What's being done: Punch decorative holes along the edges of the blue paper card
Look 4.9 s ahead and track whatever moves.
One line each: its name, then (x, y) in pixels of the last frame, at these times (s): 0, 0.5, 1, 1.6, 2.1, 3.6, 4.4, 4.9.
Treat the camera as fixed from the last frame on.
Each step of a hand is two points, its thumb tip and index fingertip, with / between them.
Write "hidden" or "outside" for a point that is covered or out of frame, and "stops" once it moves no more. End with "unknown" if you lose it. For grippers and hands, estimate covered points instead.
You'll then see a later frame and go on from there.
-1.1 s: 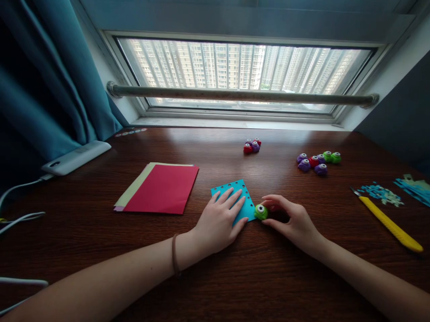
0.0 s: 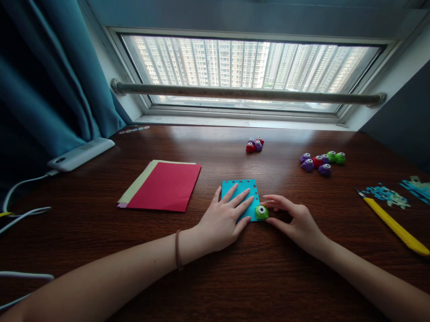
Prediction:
green one-eyed hole punch: (261, 213) (262, 214) (262, 214) hidden hidden hidden (273, 197) (309, 171)
left hand: (250, 219)/(257, 199) (250, 218)/(257, 199) (253, 223)/(263, 199) (262, 252)/(270, 211) (260, 251)/(271, 213) (254, 241)/(272, 214) (252, 230)/(259, 202) (253, 230)/(259, 210)
right hand: (269, 218)/(264, 199) (269, 219)/(264, 198) (266, 225)/(261, 203) (263, 232)/(257, 218) (261, 231)/(256, 213) (263, 228)/(256, 212) (278, 203)/(276, 186) (309, 174)/(312, 168)

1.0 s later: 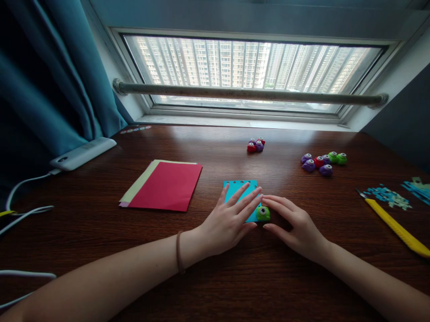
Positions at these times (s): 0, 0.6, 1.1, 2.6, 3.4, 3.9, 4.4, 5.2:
green one-eyed hole punch: (263, 214) hidden hidden hidden (274, 198) (310, 172) (315, 171) (315, 171)
left hand: (254, 223)/(264, 199) (263, 252)/(272, 211) (262, 251)/(272, 213) (256, 241)/(273, 214) (253, 230)/(260, 203) (254, 231)/(260, 210) unknown
right hand: (268, 225)/(262, 203) (264, 232)/(259, 218) (263, 231)/(258, 213) (265, 228)/(257, 212) (279, 203)/(277, 186) (310, 175)/(313, 169) (288, 191)/(288, 192) (267, 212)/(268, 216)

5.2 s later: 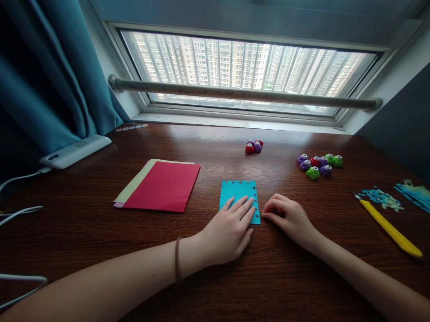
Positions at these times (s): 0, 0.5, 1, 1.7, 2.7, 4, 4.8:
blue paper card: hidden (240, 200) (239, 201) (239, 212) (256, 221) (253, 221) (253, 221)
tiny blue paper cutout: (262, 215) (303, 180) hidden hidden hidden hidden hidden
right hand: (265, 213)/(266, 217) (307, 180)/(307, 180) unknown

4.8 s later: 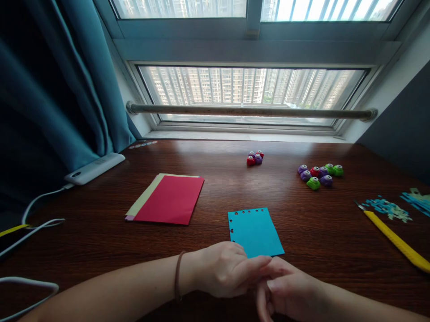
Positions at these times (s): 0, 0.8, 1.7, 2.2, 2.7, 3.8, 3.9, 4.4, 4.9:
blue paper card: (255, 233) (255, 233) (255, 233) (255, 233) (255, 233) (255, 235) (257, 235) (253, 229) (251, 225)
purple one-eyed hole punch: (258, 159) (258, 159) (258, 159) (258, 159) (258, 159) (273, 198) (276, 207) stops
left hand: (255, 279)/(270, 264) (266, 314)/(254, 276) (252, 296)/(231, 290) (256, 297)/(237, 285) (234, 237)/(238, 243) (247, 232)/(241, 215) (247, 231)/(241, 215) (243, 217)/(237, 199) (243, 213)/(236, 198)
right hand: (270, 289)/(247, 295) outside/(230, 305) (250, 321)/(233, 307) outside/(232, 299) (253, 217)/(238, 214) (275, 200)/(274, 192) (281, 210)/(277, 201) (280, 215)/(278, 204) (280, 216)/(282, 202)

